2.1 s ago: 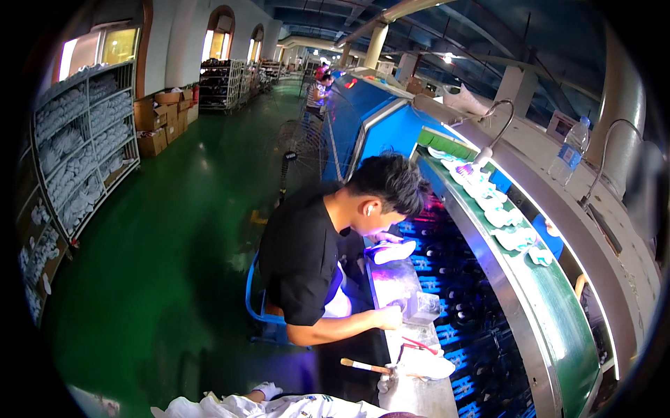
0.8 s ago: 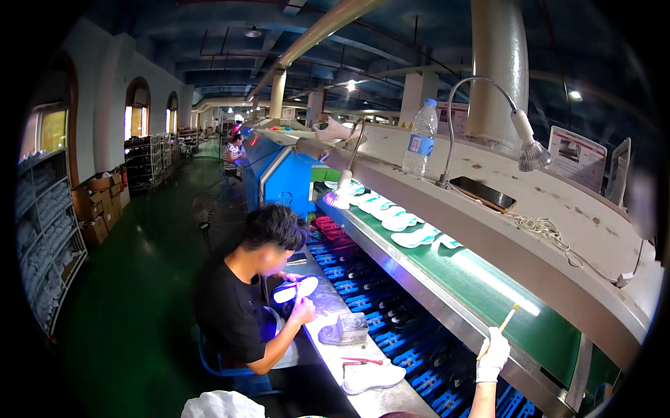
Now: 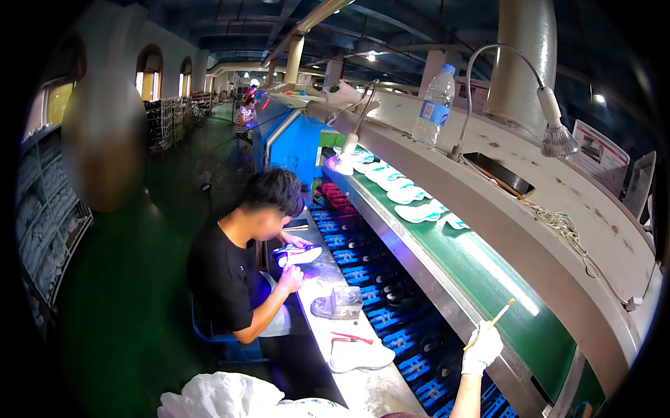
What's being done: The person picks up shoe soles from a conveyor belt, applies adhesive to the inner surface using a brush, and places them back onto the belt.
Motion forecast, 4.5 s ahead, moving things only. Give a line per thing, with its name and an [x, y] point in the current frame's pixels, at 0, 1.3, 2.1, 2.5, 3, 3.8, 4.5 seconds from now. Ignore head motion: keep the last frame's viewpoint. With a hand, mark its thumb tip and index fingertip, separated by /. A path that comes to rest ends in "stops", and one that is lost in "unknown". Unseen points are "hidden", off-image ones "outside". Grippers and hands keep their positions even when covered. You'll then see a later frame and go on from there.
white shoe sole: [361, 356] [374, 354] [377, 375] [395, 377] [394, 372] [395, 369] [398, 368]
wooden-handled glue brush: [491, 324] [492, 324] [421, 414] [409, 393] [386, 393] [392, 393] [392, 391]
right hand: [485, 322]/[482, 326] [480, 329]/[485, 320] outside/[426, 411] [403, 398]/[415, 390] [377, 405]/[386, 389] [389, 402]/[397, 391] [381, 406]/[391, 389]

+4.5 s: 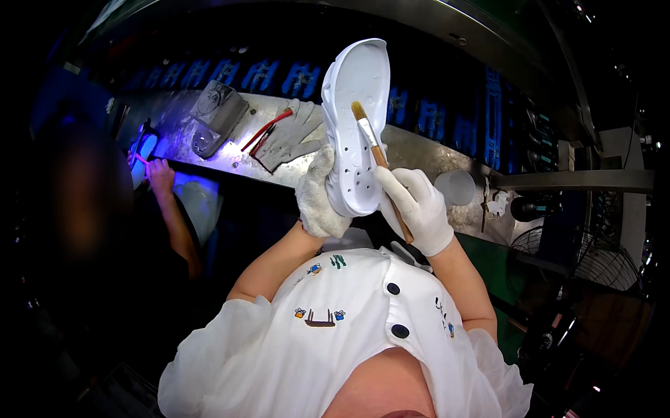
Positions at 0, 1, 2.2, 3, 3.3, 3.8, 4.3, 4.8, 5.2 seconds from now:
white shoe sole: [356, 129] [372, 136] [364, 132] [355, 125] [368, 135] [360, 127] [374, 134] [362, 127] [352, 123]
wooden-handled glue brush: [382, 169] [421, 199] [415, 186] [410, 211] [406, 184] [412, 193] [434, 169] [401, 192] [401, 213]
left hand: [324, 147]/[359, 133] [330, 152]/[369, 141] [328, 145]/[365, 133] [319, 138]/[357, 128] [328, 146]/[361, 138] [323, 140]/[359, 129] [338, 148]/[371, 138] [324, 140]/[361, 129] [319, 138]/[353, 127]
right hand: [388, 199]/[380, 171] [432, 198]/[419, 191] [434, 193]/[422, 181] [422, 222]/[415, 203] [414, 205]/[408, 183] [419, 211]/[414, 193] [459, 176]/[444, 165] [412, 215]/[409, 194] [414, 236]/[400, 217]

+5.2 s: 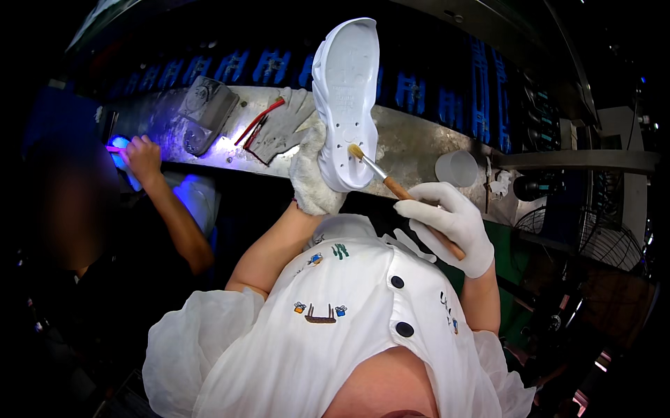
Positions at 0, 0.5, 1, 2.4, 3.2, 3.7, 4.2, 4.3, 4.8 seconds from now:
white shoe sole: [348, 107] [351, 108] [351, 109] [371, 128] [368, 121] [362, 112] [375, 121] [377, 125] [383, 129]
wooden-handled glue brush: [405, 199] [425, 185] [392, 183] [410, 206] [439, 176] [410, 197] [437, 187] [450, 174] [443, 179]
left hand: [314, 124]/[348, 111] [322, 129]/[356, 114] [320, 126]/[350, 111] [343, 137]/[369, 129] [329, 132]/[365, 123] [326, 124]/[367, 114] [337, 137]/[364, 126] [342, 141]/[370, 130] [347, 141]/[375, 136]
right hand: [420, 222]/[405, 203] [441, 187]/[433, 173] [405, 213]/[394, 191] [425, 215]/[418, 198] [451, 188]/[445, 175] [420, 222]/[412, 203] [443, 193]/[439, 179] [450, 182]/[448, 169] [454, 178]/[447, 170]

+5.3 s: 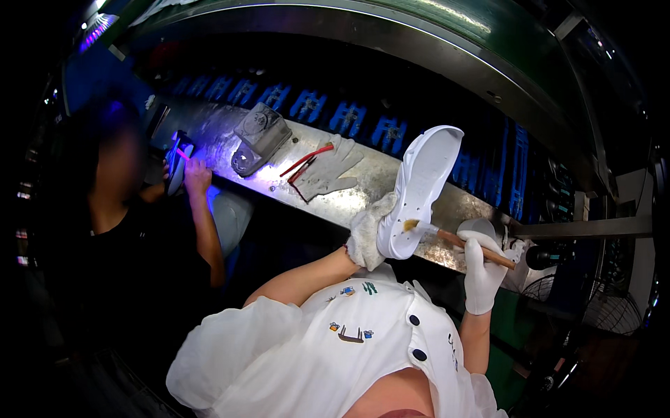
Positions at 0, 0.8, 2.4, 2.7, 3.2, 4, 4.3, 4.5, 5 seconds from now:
white shoe sole: [418, 192] [414, 190] [371, 197] [376, 194] [342, 179] [335, 178] [335, 178] [335, 178] [342, 174]
wooden-handled glue brush: [459, 241] [454, 219] [519, 163] [538, 74] [516, 69] [514, 195] [526, 222] [509, 214] [384, 164]
left hand: [391, 196]/[414, 193] [382, 194]/[411, 191] [348, 193]/[377, 190] [351, 199]/[385, 200] [315, 191]/[339, 181] [365, 214]/[380, 224] [376, 216]/[390, 227] [377, 219]/[386, 225] [349, 212]/[320, 179]
right hand: [468, 244]/[465, 236] [456, 232]/[459, 220] [512, 181]/[519, 158] [518, 86]/[524, 64] [499, 78]/[505, 61] [489, 225]/[500, 206] [551, 257]/[537, 227] [537, 240]/[518, 219] [393, 165]/[387, 163]

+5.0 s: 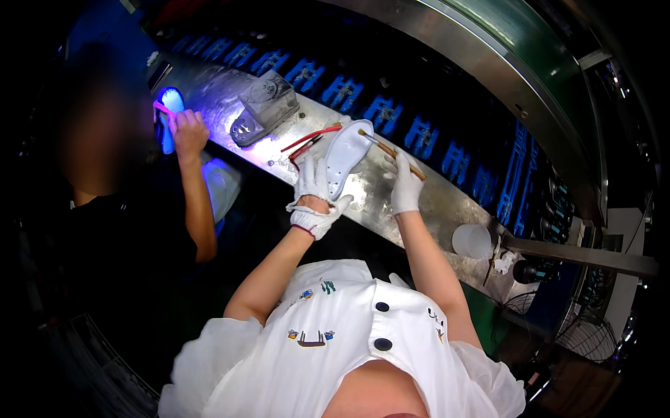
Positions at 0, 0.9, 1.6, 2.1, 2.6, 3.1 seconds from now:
wooden-handled glue brush: [392, 154] [361, 171] [386, 172] [385, 168] [361, 189] [386, 170]
right hand: [401, 156]/[395, 153] [361, 187]/[356, 173] [392, 166]/[387, 170] [391, 162]/[386, 166] [369, 203]/[357, 189] [392, 166]/[387, 167]

